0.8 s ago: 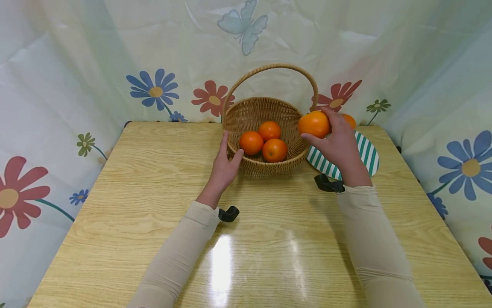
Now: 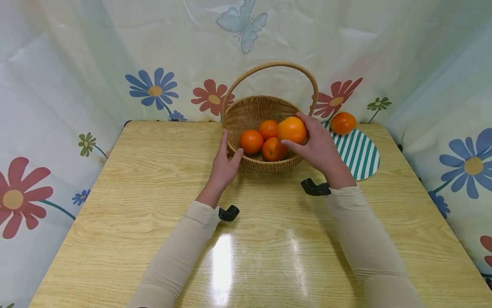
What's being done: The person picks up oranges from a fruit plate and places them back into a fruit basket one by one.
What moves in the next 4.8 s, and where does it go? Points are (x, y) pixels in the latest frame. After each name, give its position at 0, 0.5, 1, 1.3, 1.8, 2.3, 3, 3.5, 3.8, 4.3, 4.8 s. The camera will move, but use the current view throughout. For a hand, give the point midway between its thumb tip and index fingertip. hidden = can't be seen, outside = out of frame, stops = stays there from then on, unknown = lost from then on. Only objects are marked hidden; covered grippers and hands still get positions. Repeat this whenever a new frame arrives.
orange: (292, 131) (280, 136) (273, 142) (258, 153) stops
right hand: (300, 127) (288, 133) (280, 137) (281, 136) (286, 137) (292, 134) (316, 122) (331, 113) (337, 110) (345, 110) (350, 111)

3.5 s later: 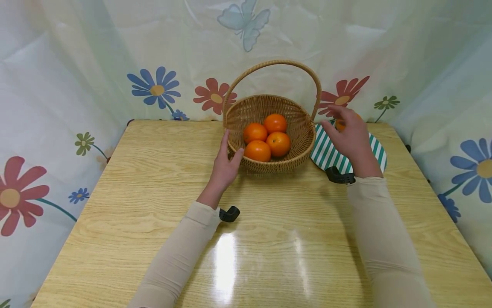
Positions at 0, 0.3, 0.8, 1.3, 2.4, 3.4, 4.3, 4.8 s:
right hand: (336, 112) (342, 109) (350, 109) (356, 110) (355, 117) (358, 120) (357, 124) (357, 126)

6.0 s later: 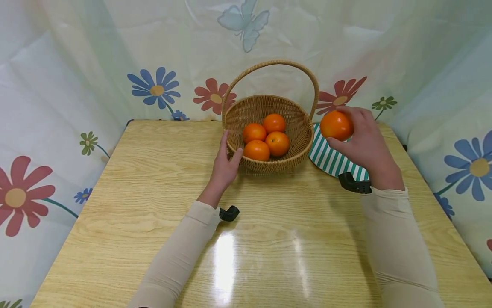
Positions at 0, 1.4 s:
orange: (337, 126) (291, 137)
right hand: (344, 123) (298, 136)

